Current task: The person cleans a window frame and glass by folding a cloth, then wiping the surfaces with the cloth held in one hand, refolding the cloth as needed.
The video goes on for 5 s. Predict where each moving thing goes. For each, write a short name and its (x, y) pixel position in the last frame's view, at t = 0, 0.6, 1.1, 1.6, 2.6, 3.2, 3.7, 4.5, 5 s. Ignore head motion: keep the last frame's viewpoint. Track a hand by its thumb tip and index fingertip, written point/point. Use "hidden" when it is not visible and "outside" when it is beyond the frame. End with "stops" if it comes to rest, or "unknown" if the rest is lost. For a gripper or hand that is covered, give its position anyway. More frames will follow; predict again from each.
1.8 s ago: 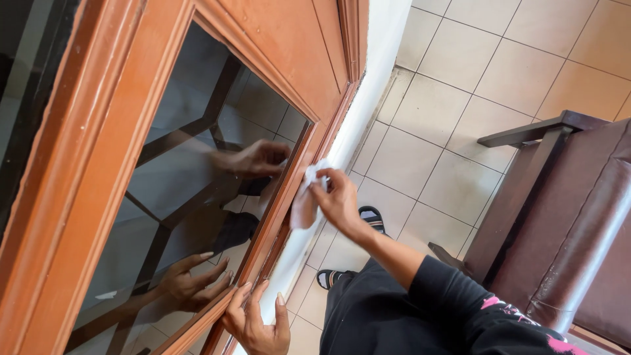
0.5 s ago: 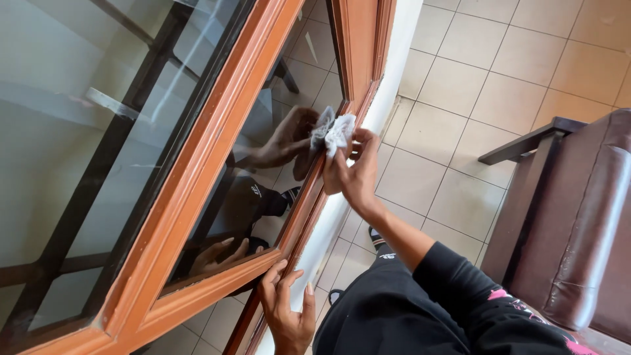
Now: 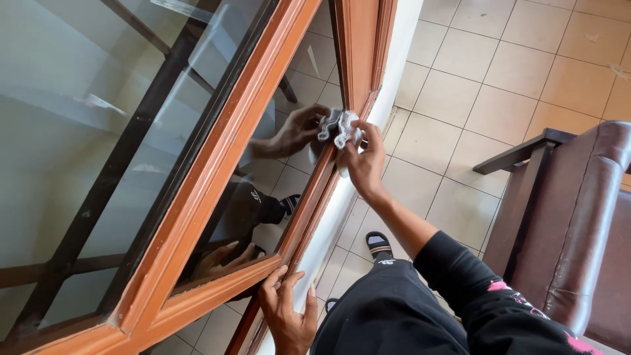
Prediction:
white cleaning cloth: (346, 136) (336, 160) (329, 166) (299, 204) (298, 244) (305, 243) (303, 239) (340, 135) (324, 177)
left hand: (312, 289)/(301, 276) (310, 285)/(297, 274) (304, 290)/(293, 280) (296, 297)/(288, 285) (304, 317)/(300, 303) (293, 313)/(289, 301) (298, 304)/(295, 295) (272, 298)/(268, 292) (283, 294)/(274, 284)
right hand: (345, 144)/(348, 129) (338, 167)/(343, 154) (331, 171)/(337, 159) (304, 211)/(307, 197) (305, 230)/(312, 220) (313, 226)/(319, 216) (306, 231)/(316, 219) (338, 144)/(344, 140) (322, 170)/(333, 165)

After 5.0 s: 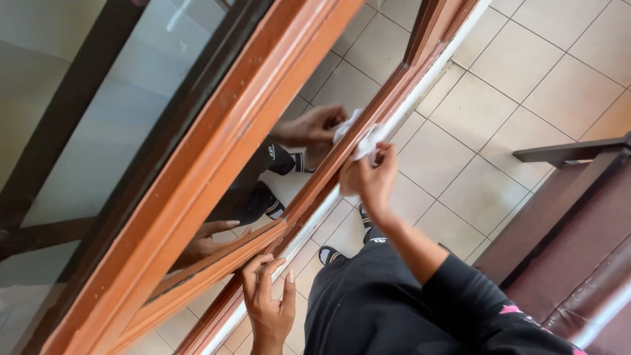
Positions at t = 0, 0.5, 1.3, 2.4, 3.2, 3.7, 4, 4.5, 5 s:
white cleaning cloth: (359, 158) (333, 180) (345, 173) (373, 135) (302, 219) (329, 185) (330, 177) (315, 193) (316, 192)
left hand: (290, 274)/(282, 261) (287, 284)/(283, 271) (288, 293)/(289, 281) (300, 295)/(299, 283) (305, 287)/(303, 277) (304, 272)/(304, 268) (296, 262)/(304, 260) (291, 237)/(293, 232) (296, 234)/(300, 235)
right hand: (359, 149)/(372, 147) (331, 179)/(342, 173) (351, 176)/(352, 172) (375, 138)/(377, 133) (307, 211)/(315, 200) (333, 175)/(342, 168) (328, 177)/(337, 166) (316, 191)/(324, 180) (318, 195)/(324, 182)

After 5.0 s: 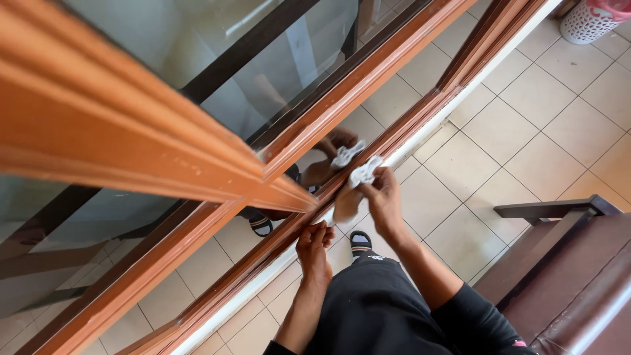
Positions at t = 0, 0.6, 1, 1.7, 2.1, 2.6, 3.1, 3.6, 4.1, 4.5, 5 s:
white cleaning cloth: (356, 184) (377, 164) (333, 220) (297, 258) (302, 261) (408, 214) (465, 208) (445, 226) (426, 198) (448, 171) (453, 177)
left hand: (322, 224)/(325, 225) (320, 236)/(324, 241) (309, 241)/(327, 237) (304, 277)/(307, 251) (292, 277)/(306, 242) (403, 222)/(400, 213) (456, 198)/(455, 208) (432, 221)/(430, 215) (392, 238)/(403, 204) (429, 197)/(415, 194) (422, 161)/(416, 168)
right hand: (358, 186)/(365, 177) (380, 164)/(390, 157) (338, 217)/(338, 208) (360, 248)/(349, 225) (338, 239)/(322, 216) (432, 220)/(416, 207) (476, 202)/(477, 190) (451, 200)/(455, 193) (457, 167)/(464, 153) (486, 135)/(491, 107) (498, 132)/(502, 129)

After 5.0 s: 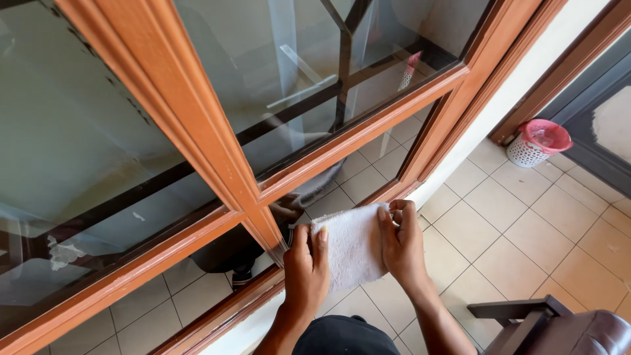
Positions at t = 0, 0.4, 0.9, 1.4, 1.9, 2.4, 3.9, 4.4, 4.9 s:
white cleaning cloth: (351, 247) (335, 227) (374, 206) outside outside outside hidden hidden hidden
left hand: (323, 231)/(322, 238) (323, 231)/(327, 237) (383, 249)/(375, 231) (337, 101)/(315, 25) (328, 83)/outside (339, 84)/(276, 9) (330, 66)/outside (342, 86)/(296, 10) (344, 93)/(296, 14)
right hand: (383, 211)/(387, 209) (337, 257)/(339, 238) (403, 229)/(385, 197) outside outside outside unknown

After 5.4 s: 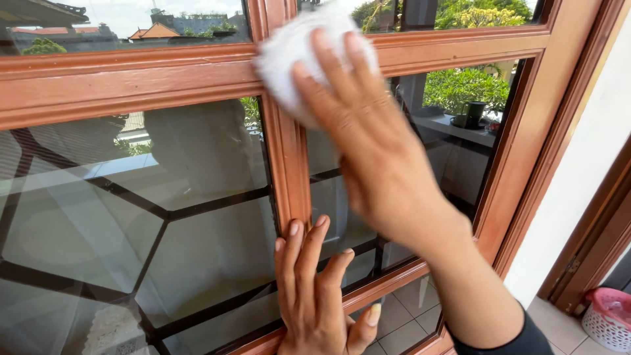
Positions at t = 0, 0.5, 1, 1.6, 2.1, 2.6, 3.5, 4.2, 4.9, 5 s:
white cleaning cloth: (312, 65) (417, 47) (482, 33) (532, 51) (469, 47) (297, 82) (203, 226) (223, 123) (231, 286) (225, 207)
left hand: (373, 303)/(344, 249) (381, 286)/(356, 257) (384, 299)/(366, 274) (380, 296)/(362, 275) (344, 292)/(313, 267) (323, 304)/(283, 280) (269, 331)/(188, 313) (264, 344)/(181, 321) (269, 348)/(172, 323) (269, 345)/(167, 327)
right hand: (361, 137)/(301, 71) (433, 115)/(409, 43) (489, 102)/(476, 36) (509, 101)/(546, 40) (468, 105)/(490, 27) (300, 166)/(307, 56) (283, 298)/(191, 222) (274, 219)/(196, 129) (306, 301)/(233, 297) (293, 288)/(217, 256)

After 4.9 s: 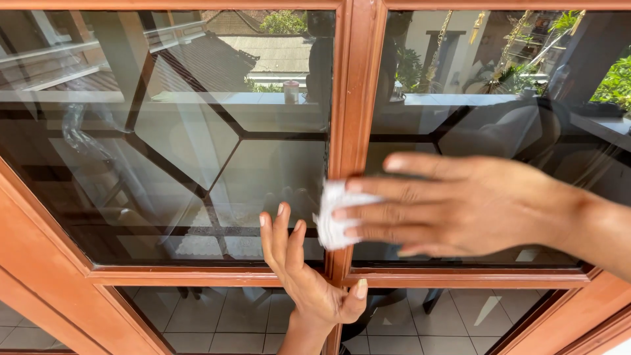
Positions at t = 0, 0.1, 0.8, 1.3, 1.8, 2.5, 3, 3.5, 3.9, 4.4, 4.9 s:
white cleaning cloth: (345, 214) (360, 142) (343, 249) (332, 217) (335, 170) (324, 241) (313, 219) (304, 248) (294, 238) (287, 244) (309, 272)
left hand: (362, 276)/(297, 221) (362, 274)/(294, 223) (353, 330)/(298, 229) (346, 330)/(290, 236) (328, 325)/(276, 239) (315, 323)/(273, 241) (266, 319)/(259, 257) (261, 303)/(276, 282) (239, 318)/(256, 274) (229, 319)/(249, 264) (230, 305)/(269, 276)
right hand: (407, 257)/(345, 222) (398, 237)/(343, 181) (410, 273)/(347, 265) (385, 255)/(334, 241) (370, 228)/(315, 206) (338, 294)/(307, 245) (310, 264)/(301, 223) (293, 278)/(291, 246) (283, 272)/(277, 238) (276, 263)/(268, 240) (306, 294)/(302, 272)

